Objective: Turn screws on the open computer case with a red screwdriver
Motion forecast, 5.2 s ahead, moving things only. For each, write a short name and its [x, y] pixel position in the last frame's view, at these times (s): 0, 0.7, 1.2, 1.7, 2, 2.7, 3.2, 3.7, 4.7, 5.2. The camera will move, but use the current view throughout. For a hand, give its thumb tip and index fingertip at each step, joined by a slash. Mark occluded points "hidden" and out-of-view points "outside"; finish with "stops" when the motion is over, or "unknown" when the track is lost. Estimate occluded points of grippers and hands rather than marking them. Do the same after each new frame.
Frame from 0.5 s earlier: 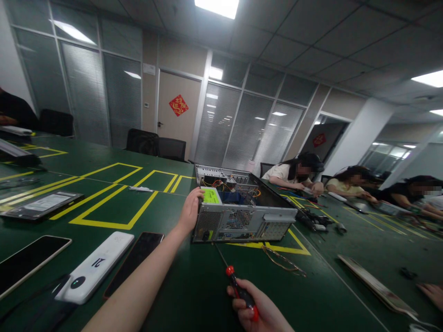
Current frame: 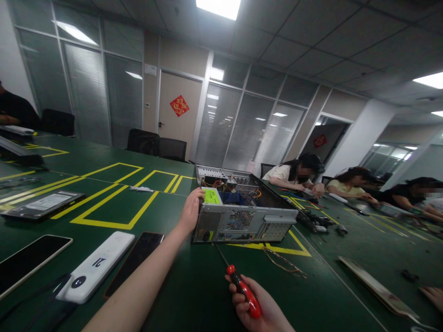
red and black screwdriver: [238, 283] [231, 266] [227, 266] [225, 264] [228, 262] [223, 264] [223, 263] [222, 264] [226, 263] [226, 264]
right hand: [239, 273]/[228, 276] [232, 254]/[220, 257] [225, 253]/[221, 265] [224, 249]/[219, 266] [229, 249]/[219, 259] [224, 251]/[212, 261] [226, 253]/[212, 262] [224, 254]/[210, 261] [229, 254]/[220, 264] [228, 253]/[215, 253]

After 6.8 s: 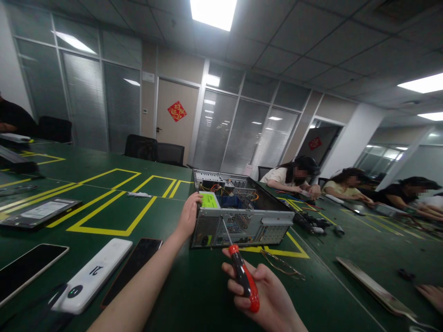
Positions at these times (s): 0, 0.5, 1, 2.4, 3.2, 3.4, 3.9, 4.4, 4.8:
red and black screwdriver: [239, 266] [239, 267] [231, 267] [238, 266] [235, 268] [232, 276] [207, 295] stops
right hand: [249, 271]/[231, 253] [244, 258]/[229, 264] [246, 298]/[224, 255] [244, 269]/[229, 266] [242, 273]/[223, 261] [238, 282]/[221, 272] [210, 307]/[197, 301] [211, 304]/[197, 298] [211, 303]/[197, 298]

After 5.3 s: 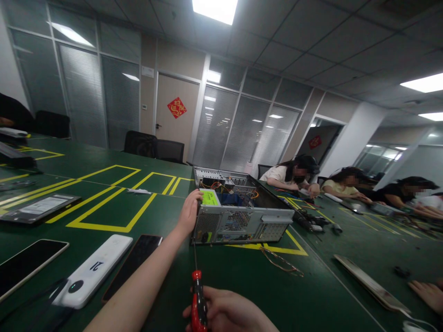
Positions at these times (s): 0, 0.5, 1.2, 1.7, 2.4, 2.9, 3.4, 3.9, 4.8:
red and black screwdriver: [198, 290] [206, 288] [203, 286] [192, 287] [192, 287] [200, 287] [213, 276] [218, 271] [222, 268]
right hand: [210, 324]/[190, 293] [203, 288]/[198, 298] [203, 298]/[194, 299] [198, 313]/[187, 296] [199, 313]/[187, 293] [203, 299]/[195, 289] [211, 293]/[205, 276] [220, 281]/[211, 274] [225, 275]/[214, 272]

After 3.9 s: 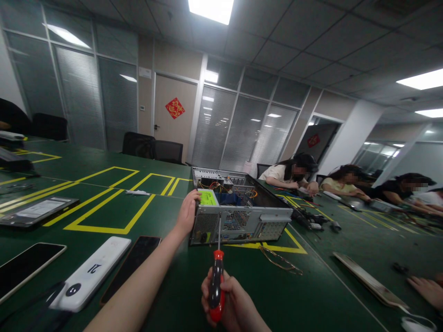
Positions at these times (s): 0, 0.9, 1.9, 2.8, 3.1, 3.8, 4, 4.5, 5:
red and black screwdriver: [217, 271] [221, 269] [235, 266] [235, 268] [235, 267] [235, 266] [230, 266] [234, 267] [234, 268]
right hand: [219, 281]/[210, 275] [224, 275]/[213, 272] [235, 255]/[226, 264] [234, 256]/[231, 269] [238, 254]/[227, 259] [237, 259]/[224, 254] [232, 259]/[221, 253] [235, 256]/[225, 257] [232, 256]/[226, 263]

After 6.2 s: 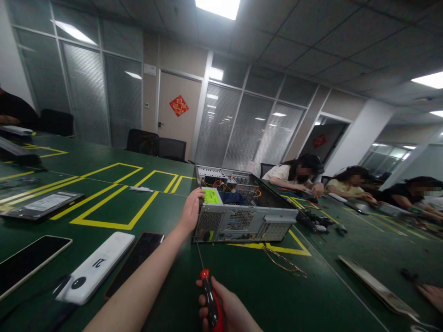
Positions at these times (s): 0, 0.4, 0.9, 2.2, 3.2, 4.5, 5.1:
red and black screwdriver: [209, 290] [212, 287] [211, 288] [211, 288] [211, 288] [212, 286] [218, 268]
right hand: [211, 272]/[199, 282] [208, 275]/[208, 291] [209, 275]/[204, 291] [211, 273]/[203, 285] [208, 277]/[206, 292] [212, 270]/[200, 284] [220, 256]/[207, 263]

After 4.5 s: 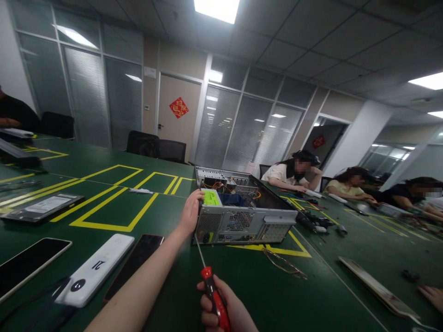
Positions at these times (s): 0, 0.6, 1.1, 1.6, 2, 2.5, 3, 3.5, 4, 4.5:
red and black screwdriver: [212, 288] [218, 270] [221, 269] [213, 263] [220, 263] [217, 259] [220, 266] [223, 264] [236, 280] [237, 292]
right hand: [212, 272]/[200, 286] [220, 258]/[207, 265] [222, 256]/[211, 262] [225, 280]/[206, 257] [227, 253]/[212, 263] [231, 286]/[213, 252] [229, 267]/[212, 263] [230, 267]/[218, 269] [243, 271]/[226, 283] [236, 282]/[228, 297]

